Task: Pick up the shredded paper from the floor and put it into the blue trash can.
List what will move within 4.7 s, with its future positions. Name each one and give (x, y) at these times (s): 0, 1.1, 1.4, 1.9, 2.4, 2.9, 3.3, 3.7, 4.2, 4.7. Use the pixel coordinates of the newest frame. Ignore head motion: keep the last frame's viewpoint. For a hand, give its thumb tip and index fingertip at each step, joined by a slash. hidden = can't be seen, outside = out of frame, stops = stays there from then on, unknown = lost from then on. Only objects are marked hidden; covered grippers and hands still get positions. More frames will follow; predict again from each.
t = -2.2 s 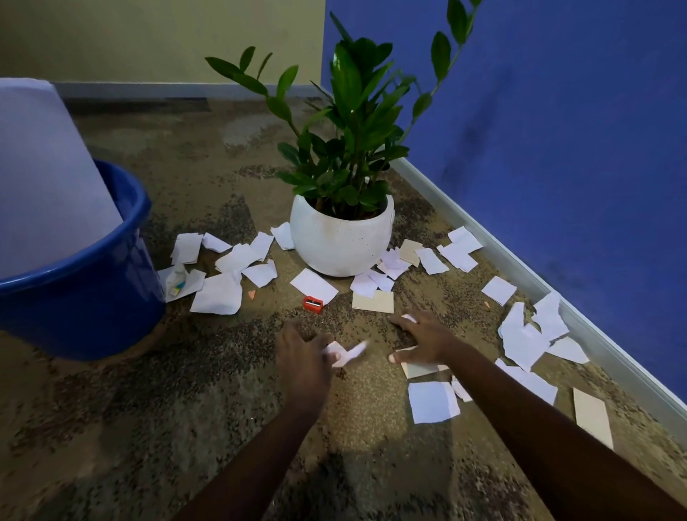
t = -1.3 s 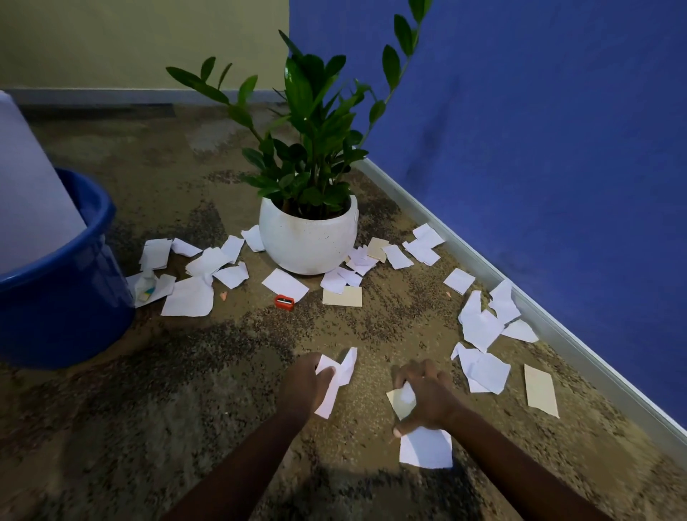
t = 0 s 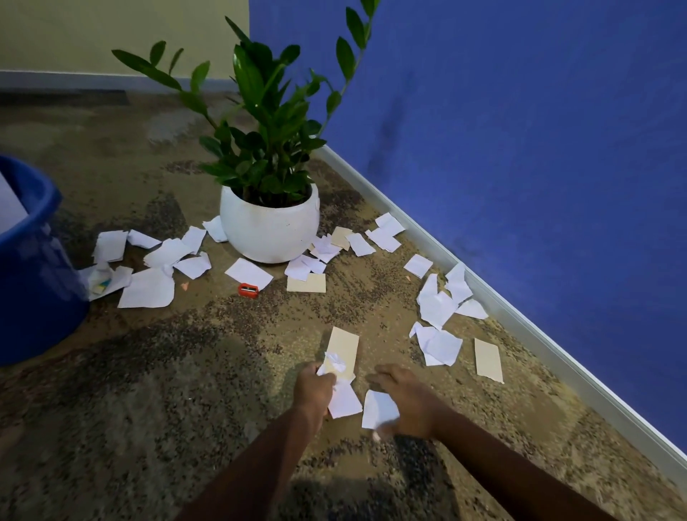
bunch of white paper scraps: (340, 374) (325, 363) (273, 305) (18, 175) hidden hidden hidden hidden hidden hidden
beige paper scrap: (342, 348) hidden hidden (83, 152) hidden hidden hidden hidden hidden hidden
square white paper scrap: (379, 409) (327, 345) (255, 300) outside hidden hidden hidden hidden hidden hidden
bunch of white paper scraps: (438, 345) (438, 345) (438, 345) (438, 345) (438, 345) (438, 345) (438, 345) (436, 342) (418, 343) (358, 313)
beige paper rectangle: (488, 360) (488, 360) (488, 360) (488, 360) (488, 360) (488, 360) (488, 360) (487, 345) (423, 327) (351, 307)
left hand: (331, 382)/(333, 377) (313, 364)/(315, 356) (248, 298)/(250, 292) outside outside (276, 273)/(274, 263) (359, 324)/(355, 314) (380, 347)/(375, 333) (381, 343)/(376, 332) (376, 314)/(386, 318)
right hand: (372, 428)/(366, 376) (330, 332)/(328, 328) (282, 292)/(288, 271) (39, 169)/(53, 159) outside (283, 262)/(272, 256) (423, 329)/(429, 323) (430, 332)/(463, 334) (415, 346)/(424, 319) (365, 346)/(357, 336)

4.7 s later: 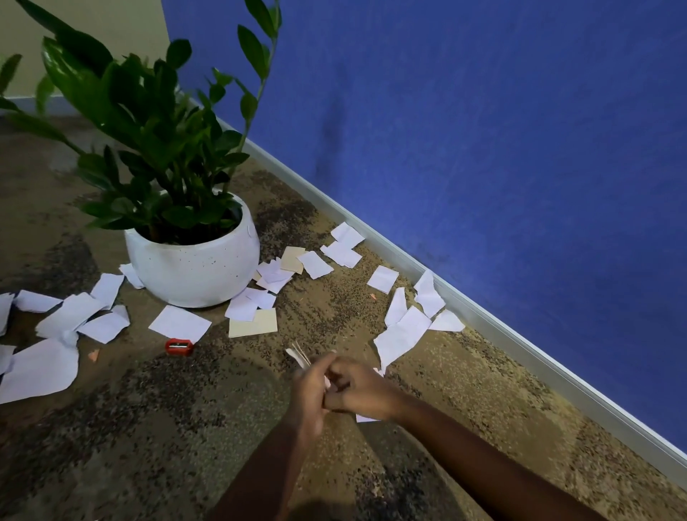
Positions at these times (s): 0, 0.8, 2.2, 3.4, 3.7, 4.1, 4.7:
bunch of white paper scraps: (308, 365) (396, 388) outside hidden hidden hidden hidden
beige paper rectangle: (302, 356) (397, 394) outside hidden hidden hidden hidden
large torn white paper: (401, 332) (404, 344) outside hidden hidden hidden hidden
left hand: (335, 355)/(347, 359) (386, 416)/(378, 358) outside (150, 327)/(144, 281) (245, 384)/(243, 346) (308, 386)/(305, 357) (339, 352)/(335, 339)
right hand: (325, 398)/(316, 386) (387, 353)/(383, 309) outside/(3, 262) (258, 322)/(250, 334) (353, 370)/(349, 363) (357, 371)/(356, 367) (418, 311)/(427, 304)

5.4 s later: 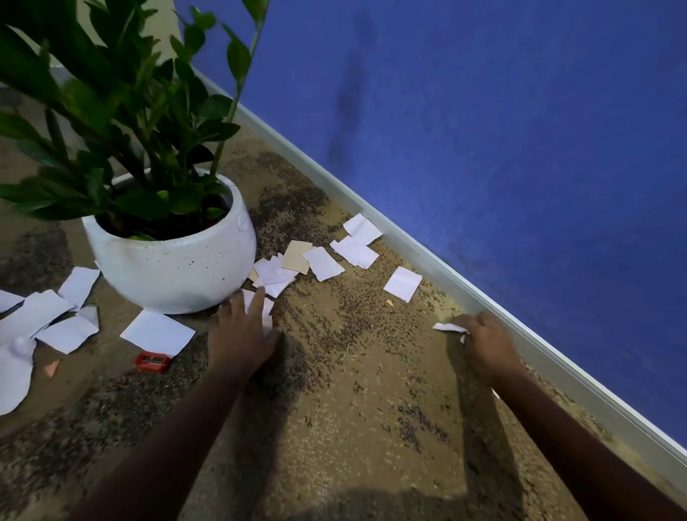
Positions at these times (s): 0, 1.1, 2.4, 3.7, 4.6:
crumpled white paper scraps: (451, 329) (467, 350) outside hidden hidden
beige and white paper scraps: (258, 312) (219, 345) outside hidden hidden
left hand: (279, 325)/(258, 284) (248, 335)/(259, 308) outside outside (266, 293)/(265, 276)
right hand: (458, 329)/(453, 314) (465, 357)/(463, 356) outside outside (303, 259)/(304, 255)

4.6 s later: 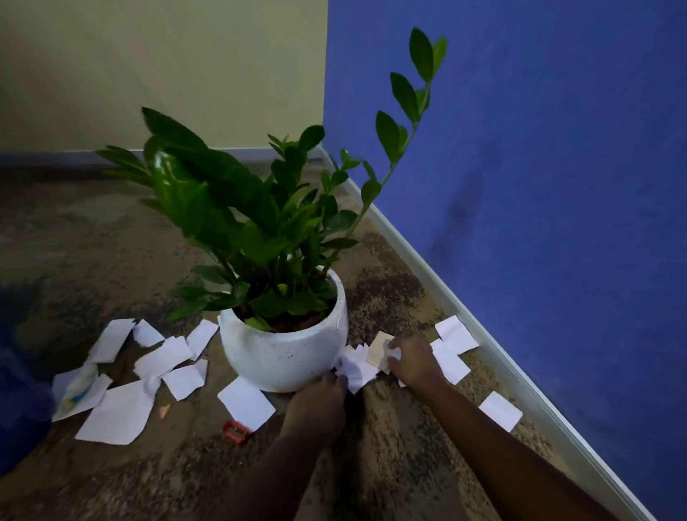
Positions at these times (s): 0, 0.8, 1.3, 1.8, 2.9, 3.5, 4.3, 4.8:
bunch of white and beige scraps: (355, 367) (366, 367) (363, 393) (347, 418) (385, 449) (403, 453) (70, 385) outside
beige card with white scraps: (380, 350) (378, 358) (386, 375) (401, 438) (484, 429) (448, 411) (147, 384) outside
left hand: (346, 392)/(349, 370) (367, 376)/(358, 346) (356, 389)/(348, 368) (350, 417)/(340, 433) (381, 457)/(366, 461) (395, 468)/(382, 420) (75, 387)/(81, 386) outside
right hand: (388, 359)/(390, 352) (366, 371)/(377, 343) (383, 371)/(393, 366) (391, 420)/(414, 412) (468, 415)/(501, 403) (436, 409)/(452, 372) (99, 383)/(113, 347) outside

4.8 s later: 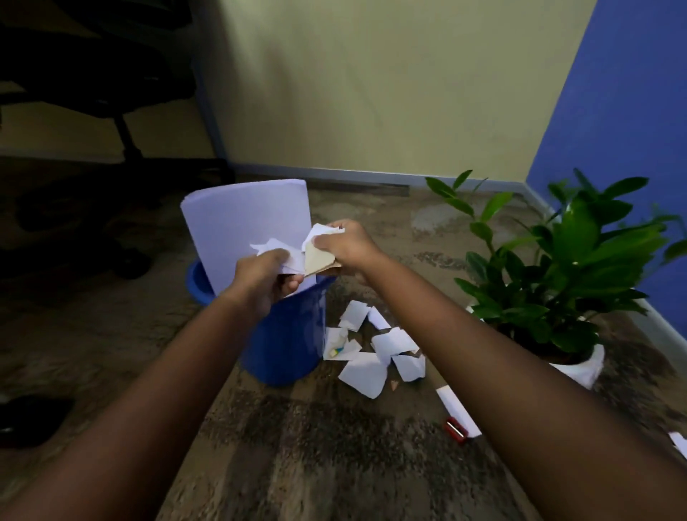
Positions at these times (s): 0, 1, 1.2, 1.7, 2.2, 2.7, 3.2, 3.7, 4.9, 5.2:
beige card with white scraps: (320, 251) (279, 299) (279, 299) (279, 299) (279, 299) (279, 299) (279, 299) (279, 299) hidden hidden
red pencil sharpener: (455, 430) (455, 430) (455, 430) (428, 396) (424, 398) (420, 401) (415, 403) (415, 403) hidden hidden
bunch of torn white paper: (364, 374) (364, 374) (364, 374) (371, 367) (375, 362) (377, 367) (389, 372) (359, 249) (282, 298) (282, 298)
white paper rectangle: (458, 409) (458, 409) (458, 409) (408, 396) (402, 412) (402, 412) (402, 412) (402, 412) (402, 412) (413, 430)
left hand: (288, 255)/(292, 258) (413, 380)/(401, 351) (390, 394)/(368, 360) (382, 387)/(359, 355) (367, 363)/(360, 337) (379, 374)/(366, 350) (366, 373)/(371, 361) (349, 262)/(353, 249) (390, 390)/(381, 357) (403, 423)/(387, 396)
right hand: (315, 242)/(322, 233) (433, 416)/(443, 392) (435, 426)/(451, 391) (409, 391)/(420, 364) (378, 356)/(396, 322) (384, 372)/(388, 353) (409, 367)/(408, 369) (374, 255)/(365, 253) (400, 384)/(404, 385) (403, 376)/(402, 380)

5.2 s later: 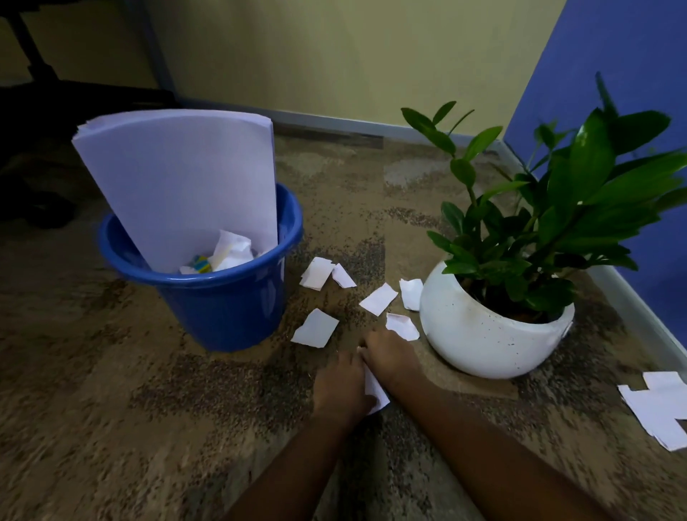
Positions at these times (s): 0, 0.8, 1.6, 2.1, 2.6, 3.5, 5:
red pencil sharpener: hidden (376, 361) (382, 363) (355, 314) (257, 217) hidden hidden
white paper rectangle: (375, 391) (330, 345) (330, 340) (342, 303) (221, 188) (212, 262) (212, 262)
small white paper scrap: (378, 299) (378, 299) (378, 299) (378, 299) (378, 299) (378, 299) (361, 311)
left hand: (365, 384)/(349, 356) (326, 339)/(308, 315) (334, 338)/(320, 307) (340, 291)/(338, 265) (227, 183)/(205, 148) (347, 311)/(343, 274) (343, 295)/(352, 287)
right hand: (367, 336)/(366, 339) (370, 355)/(369, 363) (366, 371)/(365, 368) (353, 308)/(356, 312) (260, 209)/(257, 206) (365, 306)/(382, 287) (370, 325)/(360, 325)

